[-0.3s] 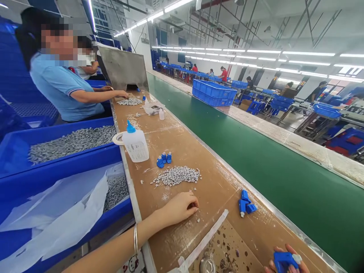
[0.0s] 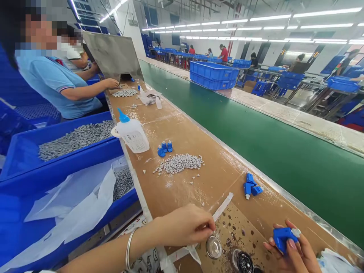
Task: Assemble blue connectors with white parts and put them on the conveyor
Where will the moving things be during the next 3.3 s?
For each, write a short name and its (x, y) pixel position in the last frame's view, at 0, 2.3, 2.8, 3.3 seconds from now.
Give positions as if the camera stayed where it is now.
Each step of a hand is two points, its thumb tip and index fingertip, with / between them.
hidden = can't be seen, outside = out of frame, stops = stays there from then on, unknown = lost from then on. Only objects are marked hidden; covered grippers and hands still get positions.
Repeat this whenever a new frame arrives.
blue connector with white tip: (285, 237) (233, 238) hidden hidden
left hand: (205, 227)/(209, 230) (237, 238)/(245, 243) (201, 201)/(211, 197) (200, 203)/(202, 206)

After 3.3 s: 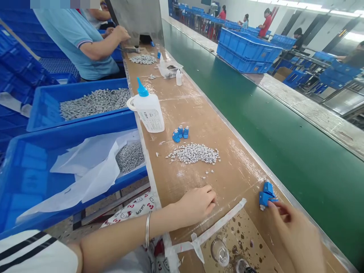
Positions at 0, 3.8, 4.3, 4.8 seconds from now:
blue connector with white tip: (263, 199) outside outside (300, 270)
left hand: (211, 204)/(212, 206) outside (205, 179)/(213, 176) (202, 178)/(208, 175)

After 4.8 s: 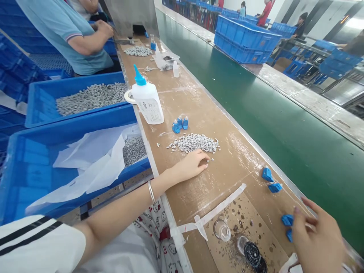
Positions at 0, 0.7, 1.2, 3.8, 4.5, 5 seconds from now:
blue connector with white tip: (275, 187) (276, 208) (277, 225) (253, 243) (252, 235) (269, 202)
left hand: (204, 166)/(209, 163) (203, 165)/(207, 169) (216, 219)/(221, 224) (254, 235)/(258, 239) (249, 232)/(258, 231) (204, 163)/(210, 161)

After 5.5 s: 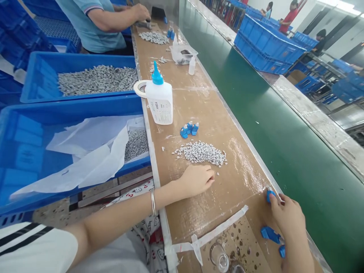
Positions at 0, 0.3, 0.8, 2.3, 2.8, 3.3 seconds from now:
blue connector with white tip: (271, 196) (295, 219) hidden outside outside outside
small grey-white plastic part: hidden hidden (222, 258) outside outside outside
left hand: (210, 179)/(210, 182) (215, 228)/(214, 231) (213, 249)/(215, 260) outside outside outside
right hand: (271, 194)/(275, 198) (284, 213)/(290, 219) unknown

